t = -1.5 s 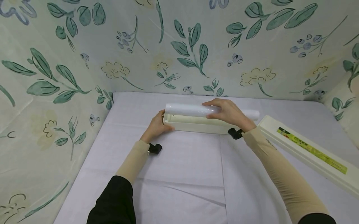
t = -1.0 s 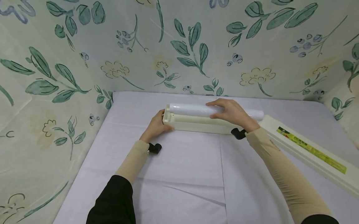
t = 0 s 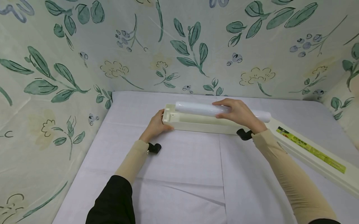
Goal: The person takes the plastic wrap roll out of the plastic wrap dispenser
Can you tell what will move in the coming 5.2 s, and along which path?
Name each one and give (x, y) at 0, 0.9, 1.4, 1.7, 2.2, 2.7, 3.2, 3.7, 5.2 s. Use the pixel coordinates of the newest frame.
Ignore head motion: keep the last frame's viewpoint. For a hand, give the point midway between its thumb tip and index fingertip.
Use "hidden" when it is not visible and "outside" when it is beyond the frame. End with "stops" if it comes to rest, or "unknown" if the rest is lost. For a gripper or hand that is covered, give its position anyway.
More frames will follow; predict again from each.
white plastic wrap roll: (223, 112) (232, 114) (235, 115) (238, 115) (243, 116) (250, 118) (257, 120) (265, 123) (278, 129)
right hand: (218, 111) (227, 113) (230, 113) (233, 113) (238, 114) (244, 116) (250, 117) (258, 119) (271, 124)

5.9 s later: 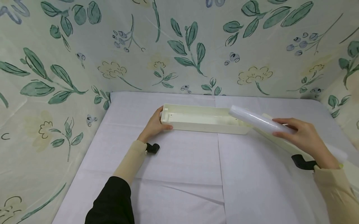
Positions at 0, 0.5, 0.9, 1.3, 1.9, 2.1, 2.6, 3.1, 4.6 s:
white plastic wrap roll: (285, 132) (293, 137) (301, 141) (309, 147) (317, 154) (320, 156) (323, 162) (322, 166) (301, 164)
right hand: (278, 128) (286, 131) (294, 135) (301, 140) (311, 145) (314, 147) (320, 153) (318, 157) (297, 158)

